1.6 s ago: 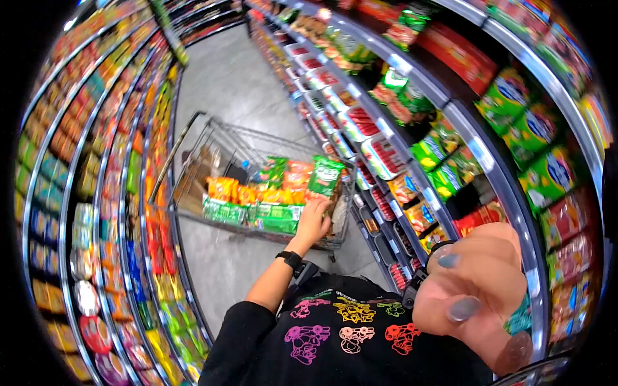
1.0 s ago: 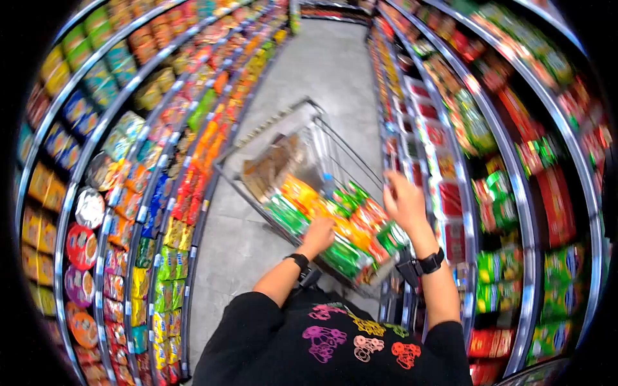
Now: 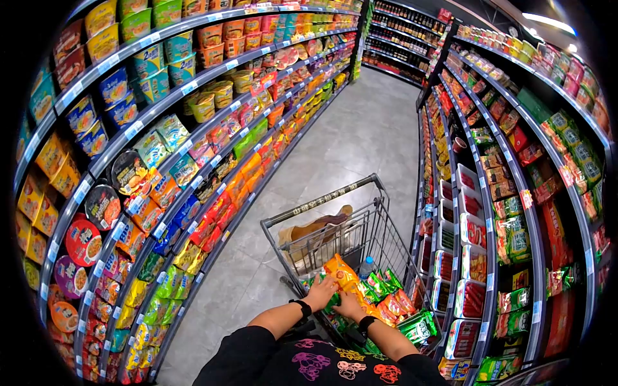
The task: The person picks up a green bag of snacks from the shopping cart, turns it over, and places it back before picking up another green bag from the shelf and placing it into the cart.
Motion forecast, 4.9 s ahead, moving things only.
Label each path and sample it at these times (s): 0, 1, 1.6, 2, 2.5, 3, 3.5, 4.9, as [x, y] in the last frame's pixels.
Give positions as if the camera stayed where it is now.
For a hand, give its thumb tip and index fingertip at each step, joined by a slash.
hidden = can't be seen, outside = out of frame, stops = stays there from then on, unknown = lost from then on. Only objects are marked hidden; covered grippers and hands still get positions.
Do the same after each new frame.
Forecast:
green corn sausage bag with blue oval logo: [331, 299] [331, 303] [331, 302] [331, 303] [333, 299] [349, 291] [421, 341] hidden
left hand: [328, 294]/[334, 288] [327, 293]/[331, 288] [327, 292]/[330, 288] [327, 293]/[329, 291] [326, 290]/[332, 285] [349, 281]/[355, 281] [434, 338]/[446, 344] unknown
right hand: [333, 308]/[340, 294] [331, 309]/[336, 297] [331, 309]/[338, 300] [330, 311]/[337, 304] [332, 308]/[340, 302] [346, 301]/[354, 288] [422, 337]/[408, 331] unknown

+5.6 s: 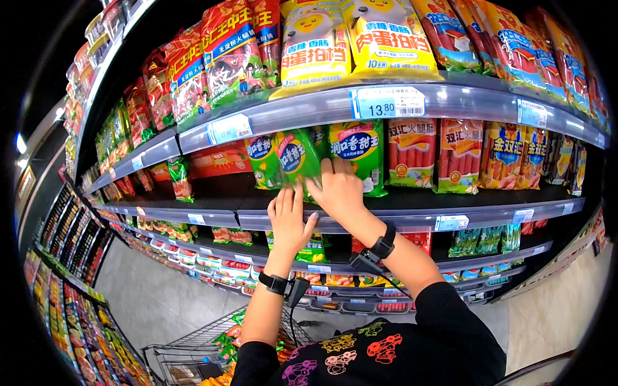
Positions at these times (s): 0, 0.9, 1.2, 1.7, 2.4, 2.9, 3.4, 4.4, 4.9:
left hand: [315, 214]/[298, 184] [309, 203]/[290, 183] [313, 193]/[285, 170] [315, 184]/[281, 158] [313, 183]/[283, 163] [302, 231]/[283, 214] [299, 323]/[293, 317] [263, 377]/[247, 367] [258, 380]/[249, 367]
right hand: [311, 179]/[327, 169] [332, 201]/[333, 190] [332, 201]/[332, 190] [322, 206]/[327, 184] [323, 206]/[329, 183] [319, 211]/[320, 198] [292, 262]/[289, 257] [276, 373]/[277, 366] [272, 378]/[278, 371]

